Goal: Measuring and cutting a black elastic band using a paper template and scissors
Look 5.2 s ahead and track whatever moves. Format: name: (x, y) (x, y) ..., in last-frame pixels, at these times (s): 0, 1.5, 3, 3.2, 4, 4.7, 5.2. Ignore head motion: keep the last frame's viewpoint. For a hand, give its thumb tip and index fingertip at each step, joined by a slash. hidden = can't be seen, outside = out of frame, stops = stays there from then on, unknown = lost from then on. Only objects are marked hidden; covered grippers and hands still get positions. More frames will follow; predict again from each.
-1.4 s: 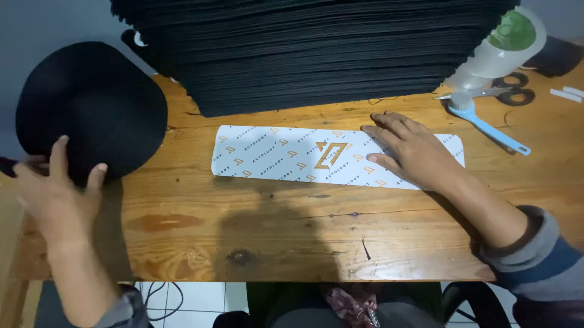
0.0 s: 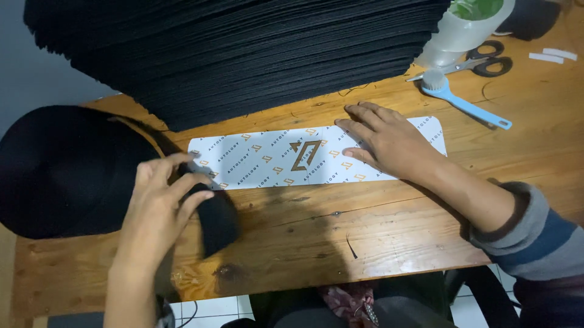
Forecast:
roll of black elastic band: (71, 171) (73, 161) (51, 164) (48, 167) (62, 166) stops
white printed template with black back: (315, 155) (317, 142) (362, 96) (364, 97) (327, 121) (310, 105) (298, 103)
left hand: (211, 197)/(208, 179) (309, 149)/(291, 150) (130, 106)/(126, 107) (113, 118)/(111, 113) (224, 135)/(220, 123) (199, 129)/(202, 135) (191, 128)/(173, 139)
right hand: (346, 154)/(340, 120) (335, 193)/(338, 125) (385, 113)/(391, 101) (406, 100)/(396, 95) (376, 116)/(390, 105) (390, 101)/(407, 99) (399, 99)/(414, 91)

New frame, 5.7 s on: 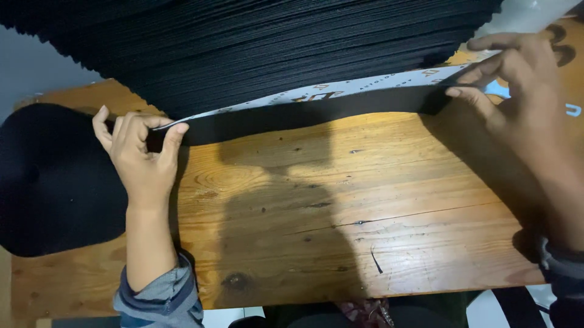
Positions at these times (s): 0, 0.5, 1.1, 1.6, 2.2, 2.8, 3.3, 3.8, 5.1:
roll of black elastic band: (55, 179) (67, 178) (70, 177) (73, 176) (69, 178) (73, 168) (76, 171) (74, 174) (64, 175)
white printed template with black back: (315, 93) (328, 83) (319, 75) (318, 79) (332, 57) (338, 51) (339, 67) (328, 65) (332, 67)
left hand: (184, 121)/(168, 130) (171, 119)/(168, 122) (162, 116)/(159, 119) (144, 118)/(154, 114) (135, 114)/(121, 100) (169, 117)/(154, 90) (191, 115)/(165, 87) (155, 118)/(148, 117) (163, 116)/(163, 107)
right hand: (451, 86)/(469, 77) (461, 77)/(481, 71) (463, 71)/(481, 67) (467, 73)/(474, 60) (496, 49)/(502, 43) (522, 43)/(529, 15) (498, 51)/(506, 39) (493, 58)/(503, 33) (510, 49)/(500, 39)

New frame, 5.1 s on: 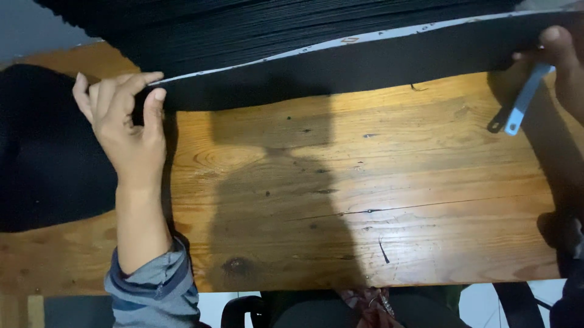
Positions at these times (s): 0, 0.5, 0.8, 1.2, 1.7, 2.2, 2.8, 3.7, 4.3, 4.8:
roll of black elastic band: (47, 150) (27, 151) (3, 155) outside outside outside outside outside stops
white printed template with black back: (351, 40) (352, 39) (353, 41) (343, 46) (345, 51) (346, 49) (342, 54) (348, 44) stops
left hand: (161, 87)/(160, 77) (147, 85)/(156, 77) (141, 88)/(151, 83) (135, 89)/(149, 81) (136, 94)/(146, 86) (134, 99)/(148, 92) (134, 92)/(142, 88) (132, 87)/(142, 84) (139, 89)/(147, 83) (141, 93)/(147, 89)
right hand: (547, 31)/(536, 19) (552, 27)/(552, 9) (554, 28)/(562, 12) (553, 34)/(549, 14) (548, 38)/(548, 3) (555, 37)/(555, 28) (543, 33)/(551, 25) (550, 27)/(550, 20) (557, 25)/(554, 14) (559, 23)/(564, 16)

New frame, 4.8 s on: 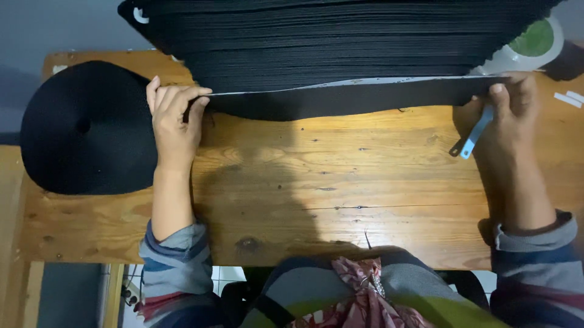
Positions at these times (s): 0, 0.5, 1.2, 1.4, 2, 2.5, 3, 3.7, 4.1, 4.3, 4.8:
roll of black elastic band: (88, 128) (80, 130) (74, 130) (68, 132) (69, 128) (82, 128) (86, 127) (77, 126) (80, 111) (78, 102) (85, 107)
white printed template with black back: (360, 82) (355, 85) (354, 99) (357, 89) (378, 68) (376, 73) (373, 98) (374, 92) (375, 92) (374, 93) (372, 101)
left hand: (204, 95)/(209, 93) (208, 101)/(205, 101) (203, 124)/(200, 126) (154, 112)/(162, 107) (152, 98)/(152, 88) (228, 108)/(226, 81) (238, 112)/(236, 102) (139, 120)/(117, 96) (122, 156)/(118, 124) (118, 150)/(110, 121) (231, 111)/(225, 89)
right hand: (496, 85)/(499, 82) (491, 86)/(497, 81) (494, 87)/(499, 80) (496, 87)/(500, 80) (523, 83)/(526, 79) (524, 82)/(527, 79) (521, 83)/(523, 81) stops

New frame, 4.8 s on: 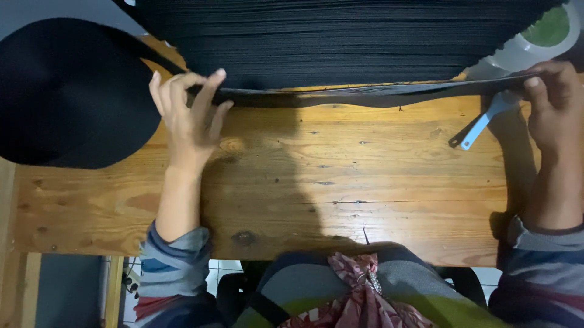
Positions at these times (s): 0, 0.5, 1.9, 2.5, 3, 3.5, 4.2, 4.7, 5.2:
roll of black elastic band: (71, 93) (74, 91) (77, 90) (74, 92) (74, 83) (91, 70) (101, 69) (135, 62) (145, 69)
white printed template with black back: (374, 89) (375, 105) (339, 132) (350, 163) (351, 164) (348, 163) (355, 165) (354, 166) (325, 144)
left hand: (226, 99)/(219, 75) (227, 125)/(227, 121) (245, 151)/(238, 158) (233, 149)/(229, 147) (158, 127)/(84, 110) (131, 151)/(105, 104) (178, 148)/(117, 139) (312, 212)/(330, 157) (280, 182)/(293, 143)
right hand: (532, 77)/(533, 74) (526, 86)/(524, 81) (420, 117)/(428, 92) (344, 176)/(334, 144) (345, 177)/(333, 143) (347, 177)/(333, 141) (350, 179)/(333, 152) (345, 180)/(344, 149) (396, 129)/(398, 107)

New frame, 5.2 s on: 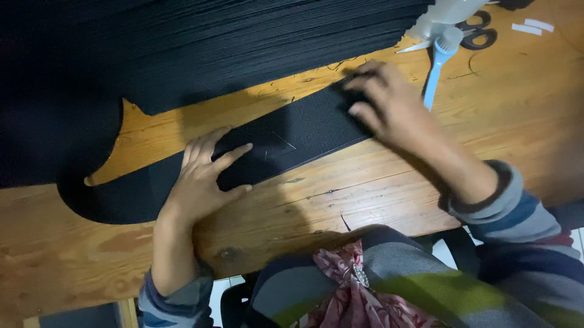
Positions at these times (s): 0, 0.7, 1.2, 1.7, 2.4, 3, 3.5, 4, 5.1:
roll of black elastic band: (47, 117) (48, 112) (50, 113) (53, 112) (65, 110) (71, 108) (74, 106) (77, 107) (95, 101)
white printed template with black back: (283, 141) (280, 141) (280, 140) (283, 137) (284, 142) (281, 144) (283, 145) (284, 145) (279, 154)
left hand: (249, 190)/(251, 147) (247, 185)/(251, 148) (248, 186)/(251, 147) (248, 186)/(251, 148) (244, 193)/(250, 153) (240, 191)/(249, 154) (241, 192)/(248, 153) (243, 192)/(251, 152) (356, 162)/(373, 129)
right hand: (350, 109)/(347, 87) (389, 85)/(396, 80) (389, 88)/(393, 73) (395, 87)/(397, 78) (389, 99)/(395, 72) (394, 97)/(403, 97) (393, 89)/(405, 96) (393, 90)/(405, 97) (398, 91)/(391, 102)

